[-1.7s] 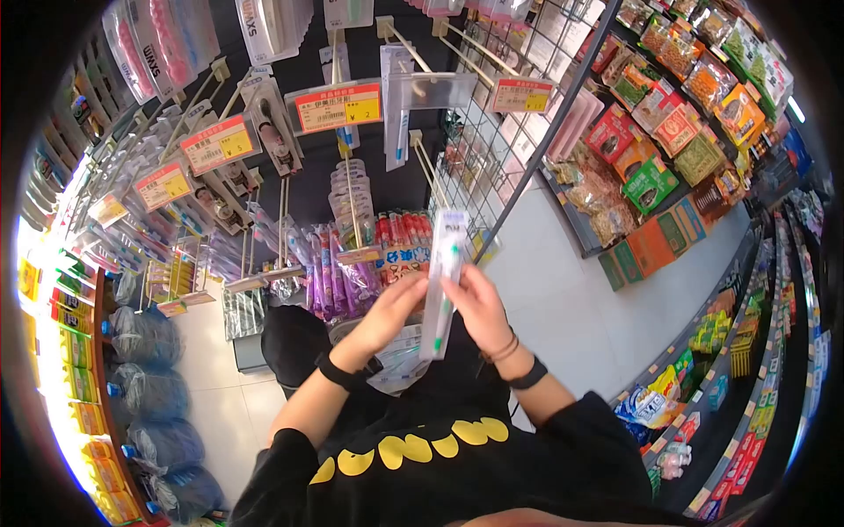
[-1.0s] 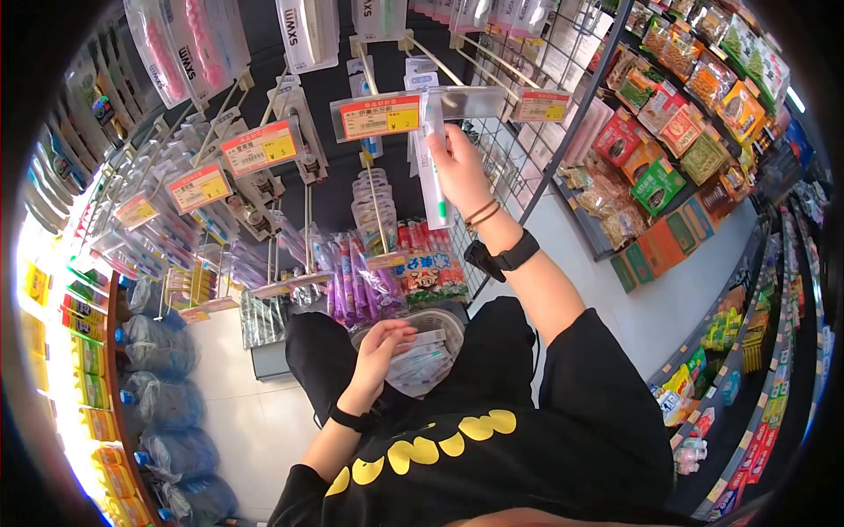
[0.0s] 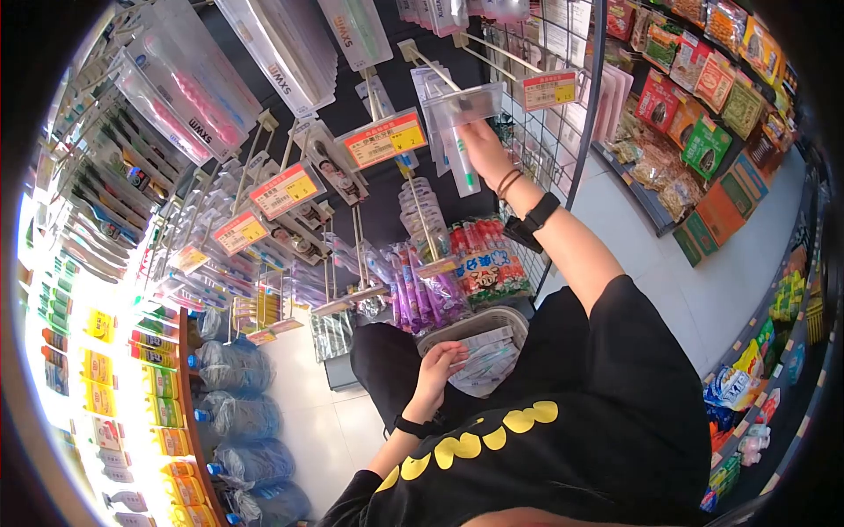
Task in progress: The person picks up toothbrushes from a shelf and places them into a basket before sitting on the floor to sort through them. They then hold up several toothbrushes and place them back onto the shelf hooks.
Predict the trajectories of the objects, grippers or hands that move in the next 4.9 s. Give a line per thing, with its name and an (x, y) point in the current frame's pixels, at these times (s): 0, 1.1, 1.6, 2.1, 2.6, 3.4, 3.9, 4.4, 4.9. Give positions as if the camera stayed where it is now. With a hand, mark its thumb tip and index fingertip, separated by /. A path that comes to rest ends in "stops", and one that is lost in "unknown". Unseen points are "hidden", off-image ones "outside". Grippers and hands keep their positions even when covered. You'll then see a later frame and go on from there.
packaged green toothbrush: (458, 145) (445, 127) (453, 140) (445, 128) (439, 132) hidden hidden hidden hidden
left hand: (453, 351)/(460, 345) (453, 348)/(460, 342) (444, 360)/(450, 357) (444, 362)/(451, 358) (449, 362)/(455, 359) (420, 359)/(427, 352) (336, 340)/(348, 329) (339, 356)/(345, 350) (341, 357)/(346, 354)
right hand: (462, 120)/(457, 121) (438, 61)/(431, 69) (435, 64)/(429, 69) (444, 64)/(438, 62) (438, 116)/(453, 70) (461, 160)/(479, 129) (507, 296)/(501, 295) (474, 345)/(471, 334) (483, 347)/(476, 339)

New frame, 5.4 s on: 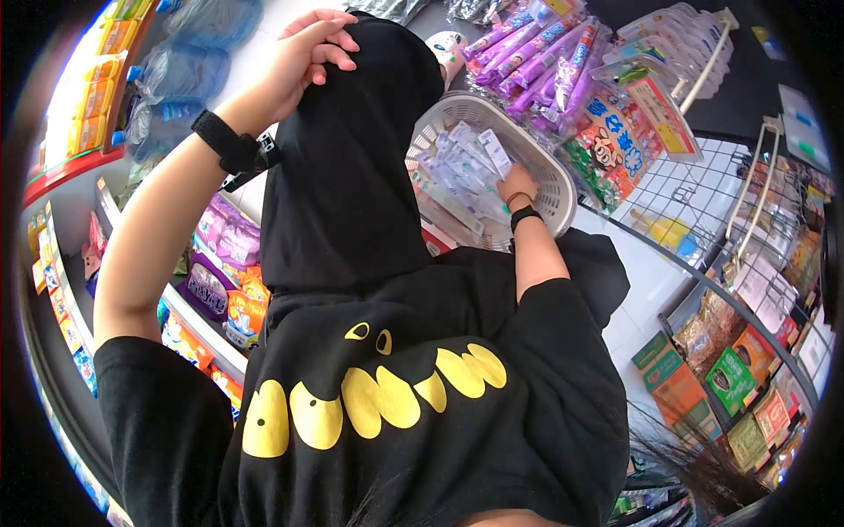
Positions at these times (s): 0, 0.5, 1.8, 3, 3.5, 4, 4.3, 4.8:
packaged pink toothbrush: (498, 155) (489, 155) (762, 246) hidden hidden hidden hidden hidden
packaged pink toothbrush: hidden hidden (706, 330) (697, 378) (691, 365) (755, 385) (787, 318) hidden
packaged green toothbrush: hidden hidden (697, 350) (679, 392) (674, 378) (707, 396) (735, 371) (738, 396)
packaged green toothbrush: hidden hidden (664, 365) (654, 398) (641, 394) (664, 418) (671, 415) (691, 413)
left hand: (340, 20)/(356, 21) (389, 42)/(396, 39) (748, 313)/(731, 287) unknown
right hand: (500, 181)/(515, 168) (501, 198)/(506, 182) (657, 344)/(662, 329) (655, 385)/(665, 370) (630, 393)/(653, 370) (647, 423)/(681, 381) (623, 437)/(679, 351) (690, 396)/(715, 355)

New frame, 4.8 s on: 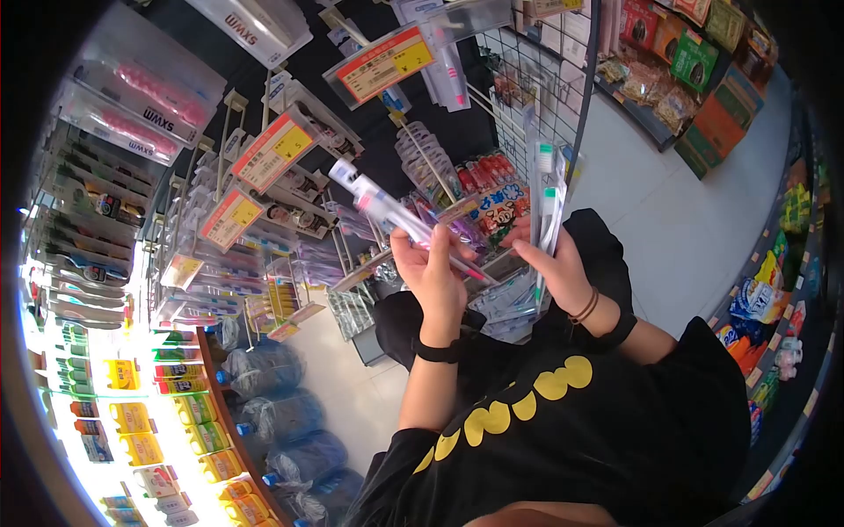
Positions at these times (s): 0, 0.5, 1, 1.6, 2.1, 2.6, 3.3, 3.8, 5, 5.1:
packaged pink toothbrush: (409, 221) (485, 128) (485, 89) (459, 59) (438, 56) (438, 56) hidden hidden hidden hidden
packaged green toothbrush: (543, 198) (599, 189) (612, 194) (619, 197) (560, 193) (473, 155) (471, 85) (458, 75) (428, 73) (428, 78)
packaged green toothbrush: (549, 231) (614, 216) (631, 217) (638, 222) (595, 218) (592, 224) (598, 231) (595, 234) (608, 230) (608, 231)
left hand: (441, 228)/(427, 221) (502, 140)/(482, 129) (502, 95)/(489, 90) (441, 43)/(446, 49) (571, 162)/(566, 143) (470, 133)/(487, 132) (472, 66)/(483, 70) (447, 55)/(448, 61) (396, 10)/(392, 0) (395, 9)/outside
right hand: (519, 247)/(518, 225) (591, 225)/(590, 205) (614, 223)/(614, 210) (618, 231)/(618, 214) (587, 245)/(587, 221) (566, 244)/(565, 225) (581, 246)/(579, 230) (580, 248)/(577, 231) (587, 243)/(584, 226) (586, 244)/(583, 227)

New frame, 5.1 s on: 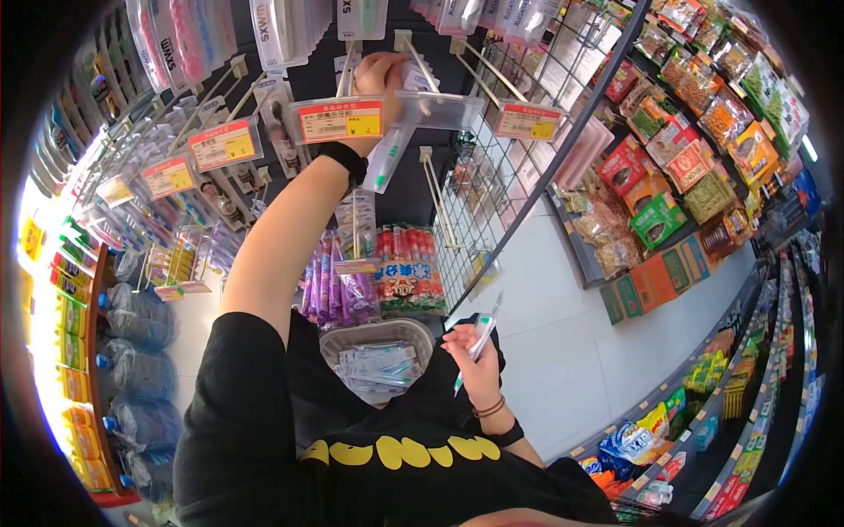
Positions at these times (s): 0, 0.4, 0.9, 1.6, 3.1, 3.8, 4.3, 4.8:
packaged green toothbrush: (388, 142) (408, 134) stops
packaged green toothbrush: (479, 343) (476, 342) (474, 342) (455, 317) (372, 287) (420, 256) (425, 218) (445, 183)
left hand: (399, 68)/(400, 57) (394, 59)/(394, 52) (391, 54)/(394, 52) (422, 386)/(427, 337) (361, 343)/(364, 323) (396, 355)/(387, 326) (341, 364)/(342, 353) (358, 363)/(361, 354)
right hand: (453, 346)/(457, 330) (451, 345)/(456, 330) (449, 346)/(453, 330) (413, 327)/(423, 312) (331, 523)/(306, 516) (416, 284)/(406, 269) (426, 242)/(422, 227) (444, 205)/(437, 192)

